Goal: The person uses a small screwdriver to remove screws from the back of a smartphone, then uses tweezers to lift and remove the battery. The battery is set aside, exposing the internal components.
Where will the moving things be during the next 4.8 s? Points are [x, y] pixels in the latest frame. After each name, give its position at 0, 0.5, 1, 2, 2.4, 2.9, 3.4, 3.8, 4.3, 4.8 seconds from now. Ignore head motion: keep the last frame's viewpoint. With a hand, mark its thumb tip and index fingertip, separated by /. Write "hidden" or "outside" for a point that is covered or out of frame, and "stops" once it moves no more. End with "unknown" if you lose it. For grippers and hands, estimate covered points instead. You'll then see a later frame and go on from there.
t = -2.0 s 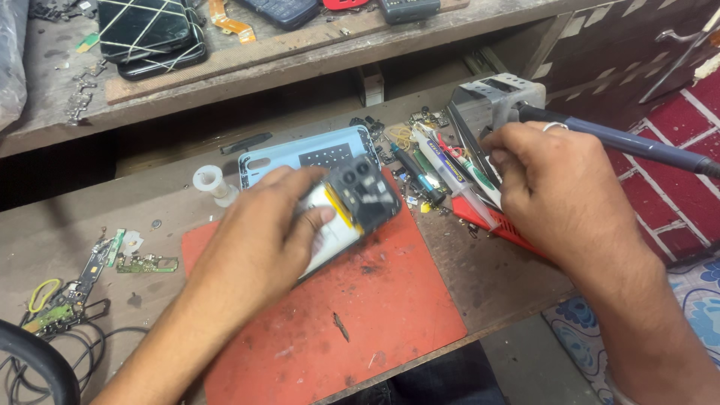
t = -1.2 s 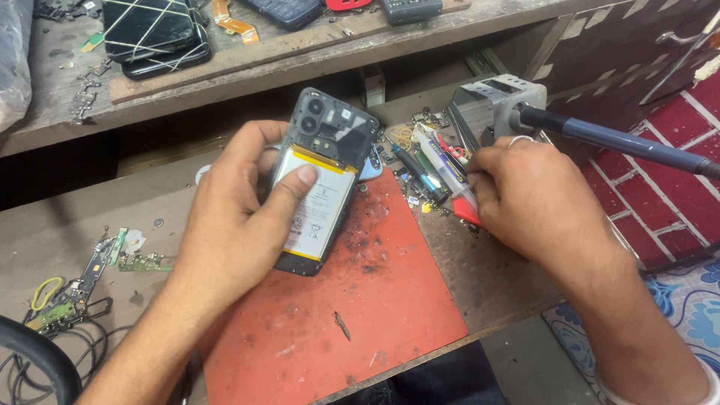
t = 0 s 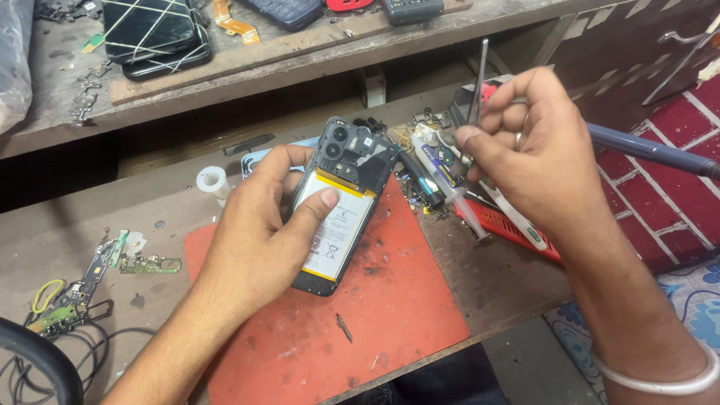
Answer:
opened smartphone with white battery: [341, 207] [344, 222] [350, 257] [349, 253] [350, 253] [351, 257] [353, 262] stops
metal tweezers: [476, 99] [506, 104] [454, 176] [448, 187] [445, 183] [476, 125] hidden hidden hidden [364, 164]
black camera and motherboard cover: [357, 156] [353, 167] [336, 194] [337, 192] [336, 193] [341, 196] [344, 200] [341, 204] [331, 204] [338, 159]
black bottom speaker cover: [315, 285] [331, 299] [362, 327] [362, 324] [361, 324] [360, 328] [361, 331] stops
left hand: [330, 195]/[327, 166] [340, 213]/[324, 181] [336, 231]/[319, 175] [335, 232]/[320, 175] [338, 232]/[325, 169] [339, 235]/[328, 171] [340, 240]/[327, 172] [337, 246]/[324, 177] [340, 248]/[323, 175] [338, 247]/[317, 176]
right hand: [467, 128]/[491, 104] [466, 125]/[471, 108] [424, 187]/[433, 174] [413, 197]/[426, 186] [417, 189]/[424, 183] [456, 138]/[437, 129] [384, 190]/[371, 160] [378, 223]/[352, 193] [352, 224]/[338, 186] [369, 164]/[372, 154]

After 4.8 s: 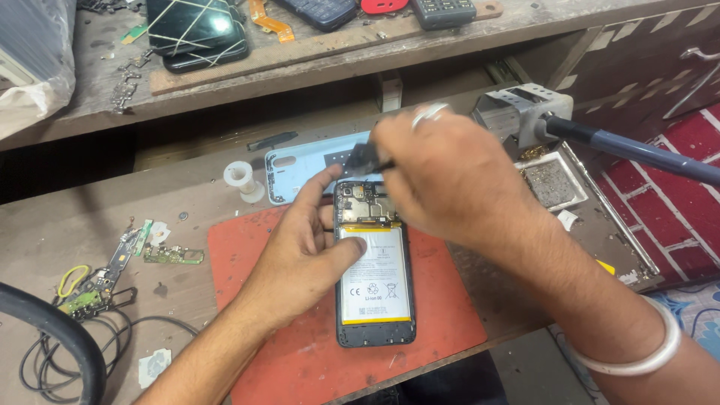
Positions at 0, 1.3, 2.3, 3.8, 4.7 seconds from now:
opened smartphone with white battery: [372, 262] [366, 266] [380, 223] [369, 216] [377, 224]
metal tweezers: [388, 165] [416, 156] [466, 170] [485, 130] [525, 115]
black camera and motherboard cover: [364, 160] [347, 161] stops
black bottom speaker cover: [377, 333] [346, 334] hidden hidden [344, 289]
left hand: [356, 245]/[338, 175] [362, 241]/[372, 197] [394, 279]/[363, 184] [379, 259]/[340, 175] [357, 219]/[355, 186]
right hand: [393, 165]/[397, 155] [389, 154]/[388, 146] [426, 179]/[424, 179] [468, 138]/[471, 145] [504, 118]/[497, 110]

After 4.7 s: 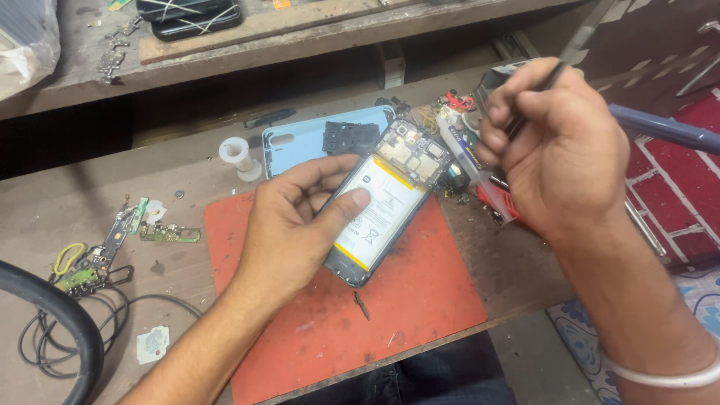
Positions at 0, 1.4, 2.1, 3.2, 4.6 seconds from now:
opened smartphone with white battery: [382, 204] [369, 225] [370, 229] [374, 230] [369, 239]
metal tweezers: [546, 84] [481, 102] [469, 117] [465, 120] [406, 112]
black bottom speaker cover: [347, 270] [356, 148] [357, 152] [359, 153] [363, 115]
left hand: [361, 197]/[359, 163] [350, 188]/[362, 164] [351, 190]/[363, 167] [353, 193]/[365, 173] [349, 195]/[364, 180]
right hand: [522, 88]/[515, 80] [454, 116]/[459, 95] [426, 131]/[437, 117] [443, 128]/[445, 117] [398, 115]/[386, 101]

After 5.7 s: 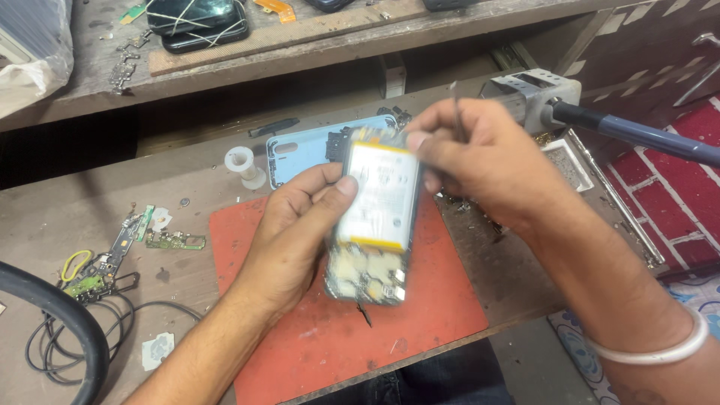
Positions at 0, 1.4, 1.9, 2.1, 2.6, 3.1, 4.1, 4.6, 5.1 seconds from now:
opened smartphone with white battery: [375, 216] [364, 225] [362, 229] [352, 232] [337, 241] [327, 245] [372, 221] stops
metal tweezers: [459, 124] [459, 157] [430, 178] [374, 196] [323, 206] [299, 214] [426, 162] [454, 113] [455, 131]
left hand: [349, 183]/[370, 177] [336, 236]/[337, 191] [309, 237]/[313, 193] [308, 256]/[313, 202] [314, 256]/[304, 198] [309, 257]/[299, 207] [359, 272]/[353, 202] [354, 270]/[349, 196] [354, 271]/[349, 195]
right hand: [413, 148]/[411, 144] [430, 167]/[436, 153] [399, 186]/[397, 180] [351, 209]/[332, 187] [319, 225]/[270, 148] [324, 230]/[268, 161] [401, 174]/[403, 168] [437, 117]/[424, 137] [429, 157]/[427, 148]

